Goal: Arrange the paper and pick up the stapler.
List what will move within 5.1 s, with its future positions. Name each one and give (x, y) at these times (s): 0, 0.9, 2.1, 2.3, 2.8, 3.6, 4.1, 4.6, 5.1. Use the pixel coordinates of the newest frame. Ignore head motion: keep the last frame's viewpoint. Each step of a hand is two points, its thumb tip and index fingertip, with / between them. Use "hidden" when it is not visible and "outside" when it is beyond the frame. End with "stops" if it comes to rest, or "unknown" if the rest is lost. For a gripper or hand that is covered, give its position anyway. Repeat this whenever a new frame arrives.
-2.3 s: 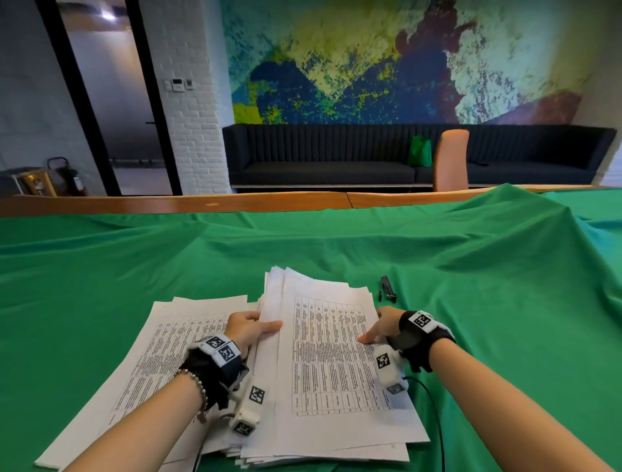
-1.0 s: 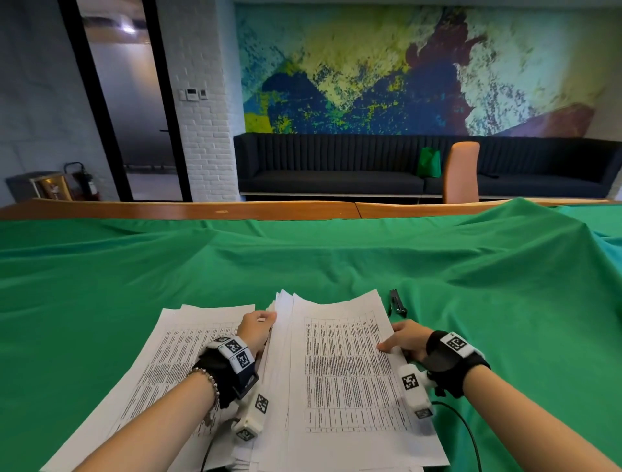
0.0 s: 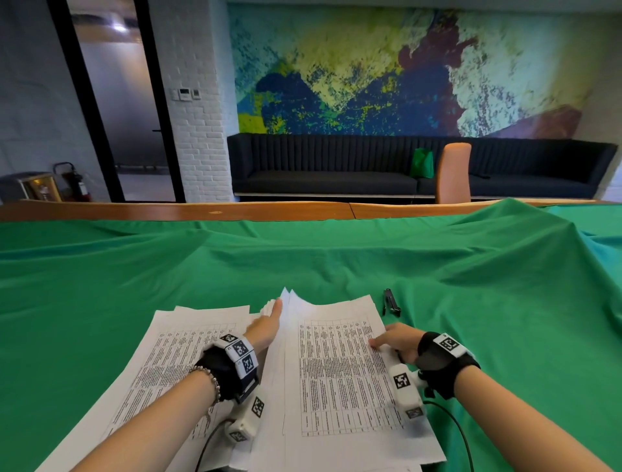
printed paper set: (342, 377) (350, 382) (338, 369) (340, 346) (335, 269) (331, 260) (329, 271) (330, 280) (331, 281)
left hand: (286, 293)/(271, 312) (287, 340)/(265, 323) (309, 332)/(302, 326) (311, 311)/(305, 289) (290, 222)/(283, 206) (272, 206)/(276, 195) (290, 271)/(285, 265) (274, 214)/(287, 219) (275, 197)/(286, 203)
right hand: (371, 348)/(367, 346) (380, 354)/(374, 345) (362, 336)/(362, 328) (361, 314)/(374, 304) (380, 238)/(382, 227) (378, 221)/(380, 211) (360, 286)/(361, 279) (371, 231)/(373, 221) (373, 210)/(377, 200)

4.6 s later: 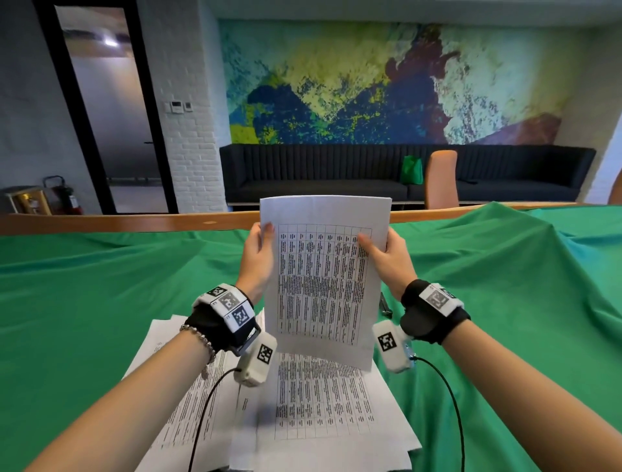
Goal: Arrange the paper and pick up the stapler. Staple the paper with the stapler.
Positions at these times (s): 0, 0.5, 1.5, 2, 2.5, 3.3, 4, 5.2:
printed paper set: (323, 283) (326, 284) (330, 377) (332, 376) (334, 367) (339, 369) (349, 370) (278, 352)
small metal stapler: (398, 344) (398, 344) (398, 344) (398, 330) (340, 260) (327, 279) (326, 280) (363, 263)
left hand: (268, 221)/(280, 226) (268, 206)/(279, 211) (280, 311)/(285, 311) (286, 306)/(291, 309) (299, 295)/(306, 298) (313, 291)/(316, 299) (321, 307)/(329, 315) (230, 286)/(238, 287)
right hand: (360, 235)/(362, 226) (361, 216)/(365, 206) (369, 306)/(384, 315) (384, 334)/(400, 335) (326, 281)/(332, 273) (328, 306)/(336, 292) (330, 313)/(329, 290) (345, 267)/(365, 270)

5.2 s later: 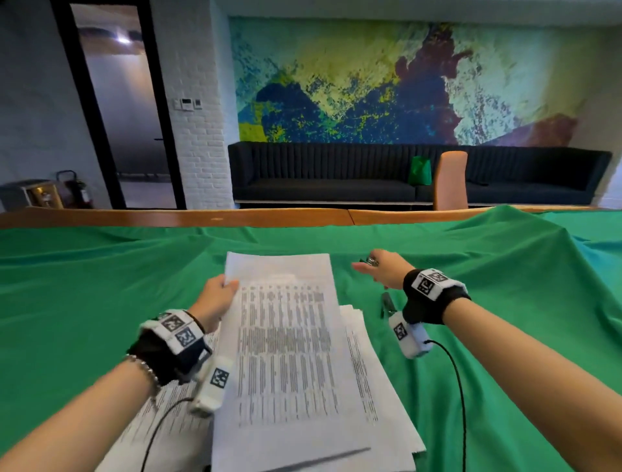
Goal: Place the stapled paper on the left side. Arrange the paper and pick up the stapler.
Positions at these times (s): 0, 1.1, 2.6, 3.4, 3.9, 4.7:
printed paper set: (284, 348) (177, 369) stops
printed paper set: (363, 370) (363, 370) (337, 378) (337, 358) (331, 281) (331, 281)
small metal stapler: (370, 262) hidden hidden hidden (405, 339) (405, 339)
left hand: (236, 283)/(244, 284) (288, 365)/(264, 350) (305, 368)/(277, 344) (296, 319)/(298, 304) (279, 243)/(275, 236) (271, 235)/(283, 232)
right hand: (352, 266)/(371, 270) (340, 361)/(362, 353) (358, 357)/(370, 356) (358, 330)/(358, 325) (365, 265)/(377, 248) (377, 245)/(375, 241)

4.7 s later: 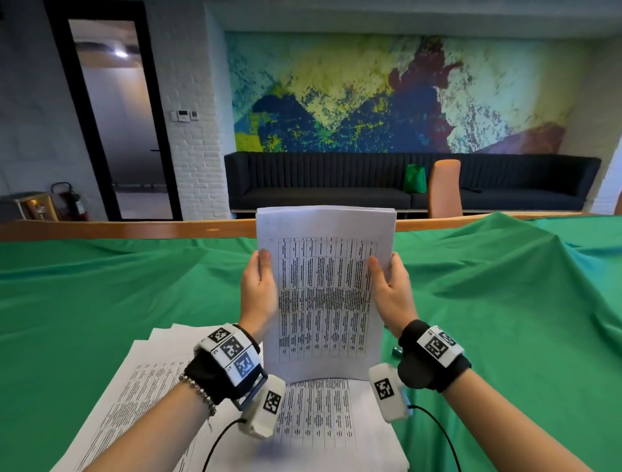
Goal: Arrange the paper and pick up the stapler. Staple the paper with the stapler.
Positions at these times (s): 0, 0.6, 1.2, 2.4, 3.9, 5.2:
printed paper set: (325, 295) (317, 296) (315, 298) (317, 381) (342, 378) (204, 371)
small metal stapler: (398, 352) (398, 352) (398, 352) (403, 350) (347, 291) hidden
left hand: (265, 249)/(277, 246) (258, 229)/(238, 200) (259, 226)/(250, 203) (276, 335)/(279, 334) (318, 314)/(325, 316) (158, 318)/(166, 317)
right hand: (372, 257)/(369, 253) (364, 262)/(359, 256) (364, 256)/(359, 252) (389, 361)/(408, 339) (341, 317)/(354, 286) (375, 346)/(400, 340)

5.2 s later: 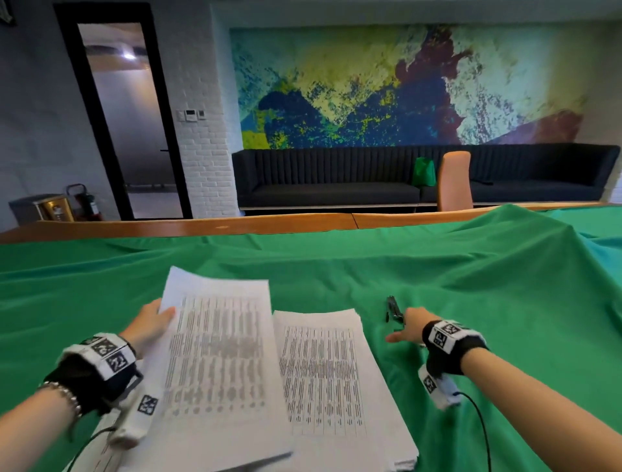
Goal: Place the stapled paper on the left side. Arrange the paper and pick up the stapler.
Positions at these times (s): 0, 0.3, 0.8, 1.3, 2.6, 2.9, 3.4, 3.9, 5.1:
printed paper set: (218, 358) (190, 376) stops
printed paper set: (323, 373) (323, 373) (323, 373) (316, 376) (321, 373) (321, 372) (320, 368) (341, 346) (338, 368)
left hand: (172, 311)/(179, 310) (165, 338)/(148, 315) (280, 355)/(269, 359) (298, 370)/(284, 350) (304, 373)/(293, 347) (301, 372)/(294, 351) (303, 353)/(270, 320) (311, 327)/(314, 318) (307, 343)/(305, 342)
right hand: (384, 338)/(409, 332) (382, 333)/(398, 316) (343, 357)/(370, 337) (345, 358)/(369, 341) (347, 358)/(369, 342) (346, 358)/(369, 341) (347, 359)/(368, 343) (362, 327)/(362, 329) (357, 347)/(355, 335)

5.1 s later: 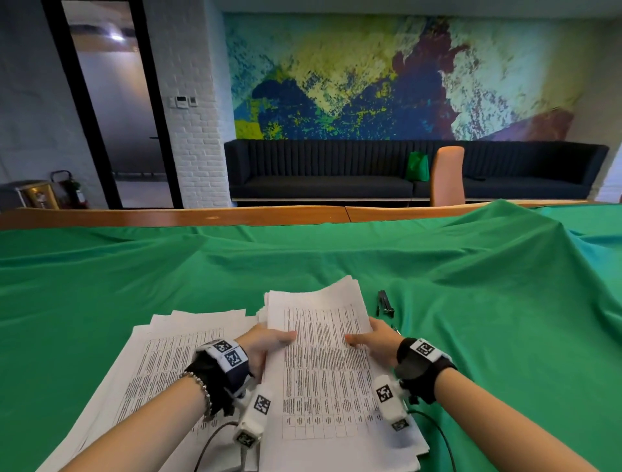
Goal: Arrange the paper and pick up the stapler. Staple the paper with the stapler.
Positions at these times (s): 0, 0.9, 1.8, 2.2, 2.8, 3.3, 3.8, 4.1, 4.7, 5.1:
printed paper set: (327, 366) (320, 277) (316, 281) (319, 293) (323, 388) (328, 382) (334, 380) (341, 384) (342, 388) (342, 375)
small metal stapler: (394, 336) (394, 336) (394, 336) (391, 335) (387, 333) (378, 247) (336, 289) (330, 292) (328, 291) (328, 267)
left hand: (296, 337)/(295, 336) (272, 239)/(274, 234) (261, 230)/(269, 232) (259, 224)/(267, 234) (275, 327)/(284, 329) (280, 312)/(286, 308) (300, 309)/(309, 312) (315, 304)/(318, 318) (321, 303)/(328, 309) (301, 297)/(302, 315)
right hand: (347, 341)/(346, 329) (356, 256)/(367, 245) (355, 268)/(353, 256) (359, 257)/(354, 257) (374, 341)/(398, 320) (366, 250)/(371, 250) (326, 313)/(323, 284) (325, 321)/(325, 289) (327, 310)/(330, 290) (317, 295)/(326, 270)

